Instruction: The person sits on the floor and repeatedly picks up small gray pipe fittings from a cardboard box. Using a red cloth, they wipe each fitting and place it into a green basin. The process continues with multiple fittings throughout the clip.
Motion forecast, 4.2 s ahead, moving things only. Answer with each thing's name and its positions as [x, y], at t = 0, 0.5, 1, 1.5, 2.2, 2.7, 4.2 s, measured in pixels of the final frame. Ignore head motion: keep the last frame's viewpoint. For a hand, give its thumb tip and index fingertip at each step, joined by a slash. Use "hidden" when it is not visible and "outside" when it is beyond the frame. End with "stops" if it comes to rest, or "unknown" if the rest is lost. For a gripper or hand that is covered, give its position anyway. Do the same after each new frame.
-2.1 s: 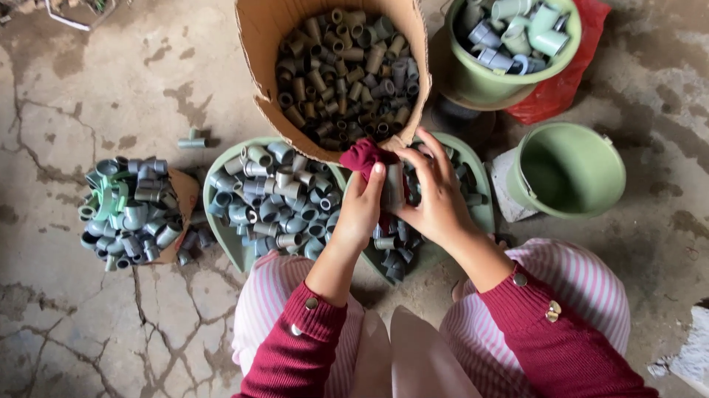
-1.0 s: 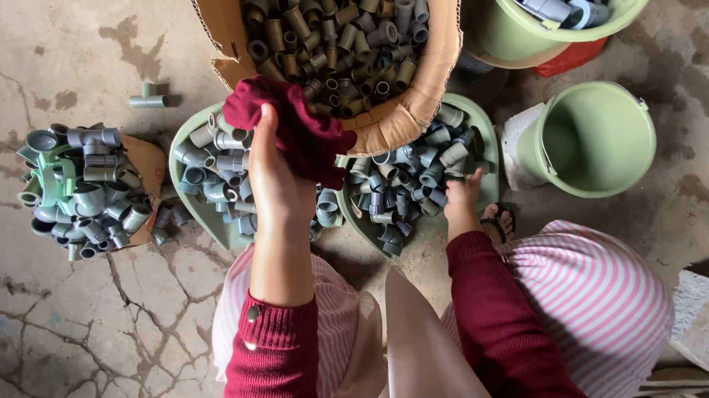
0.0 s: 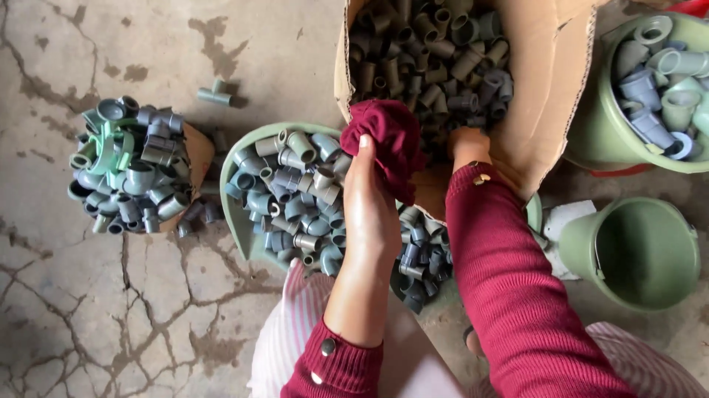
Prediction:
dark red cloth: [387, 138] [381, 144] [492, 293] [523, 337] [509, 301] [483, 271] [508, 348]
gray-green pipe socket fitting: hidden [458, 95] [556, 318] [549, 359] [511, 345] [532, 295] hidden
left hand: [366, 132]/[389, 137] [404, 153]/[401, 142] [486, 302]/[497, 296] [540, 353]/[517, 350] [462, 284]/[548, 305] [464, 255]/[494, 243] [522, 348]/[492, 341]
right hand: [459, 140]/[458, 147] [468, 103]/[473, 67] [551, 335]/[557, 305] [578, 366]/[533, 338] [546, 326]/[513, 375] [519, 320]/[558, 293] [537, 348]/[528, 344]

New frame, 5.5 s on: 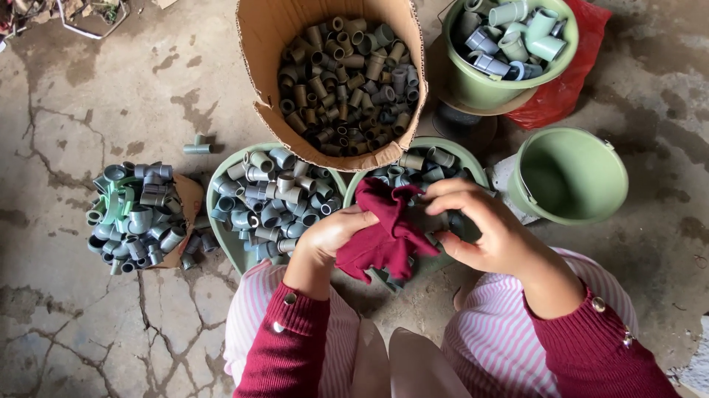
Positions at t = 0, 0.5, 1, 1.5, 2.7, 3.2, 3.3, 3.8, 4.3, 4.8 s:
dark red cloth: [385, 229] [393, 195] [383, 197] [388, 196] [362, 194] [294, 166] [283, 165] [281, 137] [260, 126] [262, 103]
gray-green pipe socket fitting: [427, 216] [449, 181] [419, 193] hidden [375, 221] [448, 164] [457, 186] hidden hidden hidden
left hand: [390, 216]/[398, 218] [401, 224]/[410, 200] [388, 195]/[398, 209] [404, 198]/[400, 195] [327, 166]/[372, 196] [288, 143]/[315, 154] [260, 142]/[293, 141] [233, 128]/[254, 123] [211, 147]/[233, 107] [232, 122]/[243, 102]
right hand: [435, 235]/[430, 208] [433, 205]/[474, 145] [405, 202]/[417, 175] [411, 183]/[408, 211] [378, 202]/[380, 239] [447, 168]/[467, 175] [457, 183]/[473, 199] [451, 181]/[448, 198] [337, 52]/[336, 53] [398, 122]/[403, 127]

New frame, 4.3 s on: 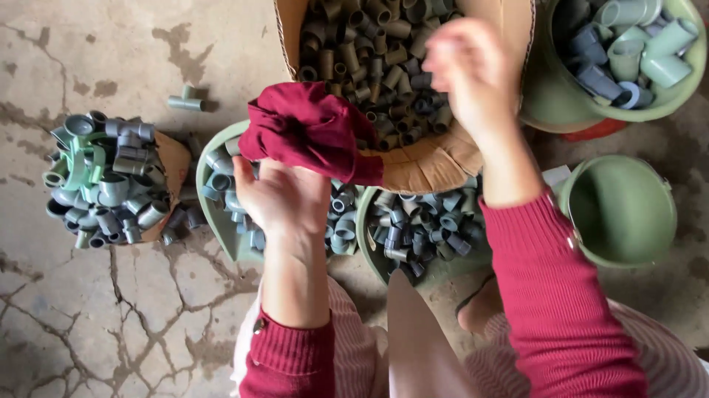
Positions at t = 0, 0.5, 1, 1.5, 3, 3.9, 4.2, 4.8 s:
dark red cloth: [307, 130] [316, 101] [284, 135] [426, 217] [446, 237] [497, 278] [494, 275] [414, 240]
gray-green flanged pipe fitting: hidden hidden [374, 75] [463, 222] [469, 264] hidden hidden [466, 232]
left hand: [235, 154]/[271, 99] [268, 121]/[289, 95] [217, 120]/[261, 106] [416, 193]/[426, 220] [437, 220]/[434, 266] [484, 292]/[483, 267] [482, 276]/[471, 262] [414, 210]/[419, 225]
right hand: [440, 43]/[435, 43] [445, 119]/[447, 123] [374, 73]/[387, 63] [447, 229]/[460, 195] [460, 290]/[469, 242] [471, 228]/[455, 279] [456, 241]/[432, 283] [475, 246]/[487, 204]

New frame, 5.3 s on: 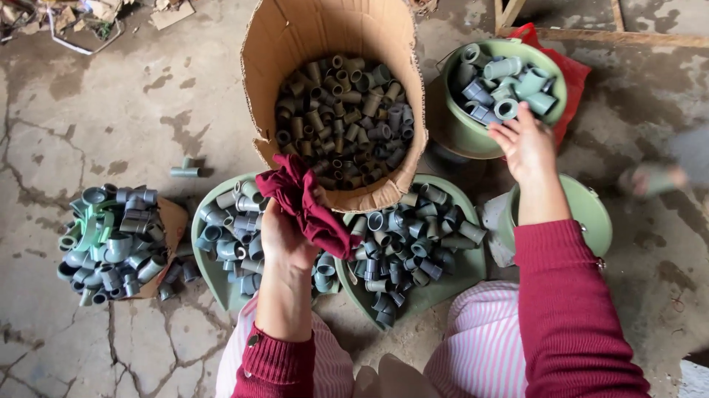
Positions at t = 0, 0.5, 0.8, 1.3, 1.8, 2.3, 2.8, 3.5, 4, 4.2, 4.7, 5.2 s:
dark red cloth: [307, 203] [258, 193] [258, 191] [296, 191] [294, 181] [315, 196] [363, 229] [355, 229] [355, 205] [354, 214] [371, 227] [370, 231]
gray-green pipe socket fitting: hidden hidden hidden hidden [357, 109] [318, 168] [399, 243] [388, 228] [372, 245] [367, 246] [387, 245] [396, 219]
left hand: [291, 183]/[295, 185] [241, 179]/[244, 171] [236, 175]/[243, 173] [285, 180]/[286, 179] [268, 161]/[289, 154] [309, 163]/[323, 167] [368, 238]/[387, 244] [328, 201]/[374, 192] [351, 212]/[370, 231] [333, 207]/[355, 237] [345, 223]/[381, 230] [361, 219]/[380, 239]
right hand: [524, 100]/[516, 113] [379, 141]/[382, 122] [334, 170]/[334, 155] [367, 163]/[363, 150] [344, 100]/[355, 103] [323, 182]/[307, 168] [409, 210]/[407, 262] [380, 249]/[381, 211] [358, 261]/[354, 216] [366, 263]/[350, 226] [387, 219]/[386, 246] [396, 234]/[395, 202]

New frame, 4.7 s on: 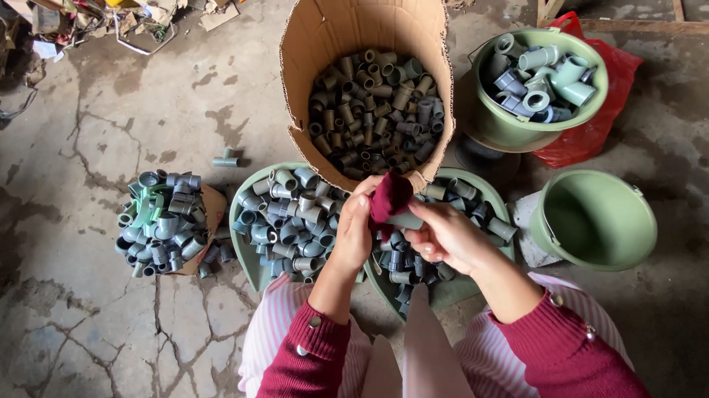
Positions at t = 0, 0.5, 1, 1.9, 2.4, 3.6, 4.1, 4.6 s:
dark red cloth: [390, 199] [390, 205] [388, 213] [389, 216] [380, 227] [324, 178] [276, 134] [319, 152]
gray-green pipe socket fitting: [405, 219] [416, 194] [418, 211] [420, 212] [421, 212] hidden hidden hidden
left hand: [365, 193]/[400, 203] [382, 193]/[399, 213] [406, 225]/[393, 224] [417, 215]/[406, 211] [378, 188]/[387, 216] [318, 159]/[327, 158] [258, 140]/[256, 125] [299, 155]/[310, 148]
right hand: [407, 196]/[406, 222] [414, 210]/[414, 177] [425, 190]/[418, 233] [407, 215]/[404, 165] [424, 225]/[423, 191] [457, 206]/[480, 206] [361, 86]/[360, 79] [351, 122]/[337, 99]

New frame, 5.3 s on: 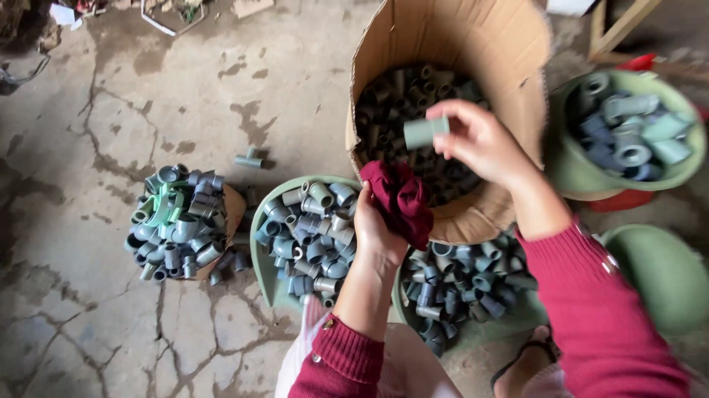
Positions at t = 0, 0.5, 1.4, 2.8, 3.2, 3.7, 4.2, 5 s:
dark red cloth: [399, 199] [488, 353] outside [455, 306] [474, 321] [490, 302] [495, 304] [466, 348]
gray-green pipe socket fitting: [425, 132] [515, 346] [515, 375] hidden [457, 324] [485, 344] [467, 309] [447, 364]
left hand: [371, 175]/[395, 172] [504, 375]/[500, 355] outside [457, 311]/[463, 310] [480, 357]/[467, 340] [472, 355]/[475, 339] [470, 335]/[487, 332] [477, 370]/[492, 359]
right hand: [435, 143]/[431, 112] [507, 321]/[518, 369] [493, 376]/[515, 343] [435, 327]/[445, 279] [452, 285]/[448, 301] [463, 274]/[450, 276] [471, 333]/[506, 265] [446, 361]/[447, 324]

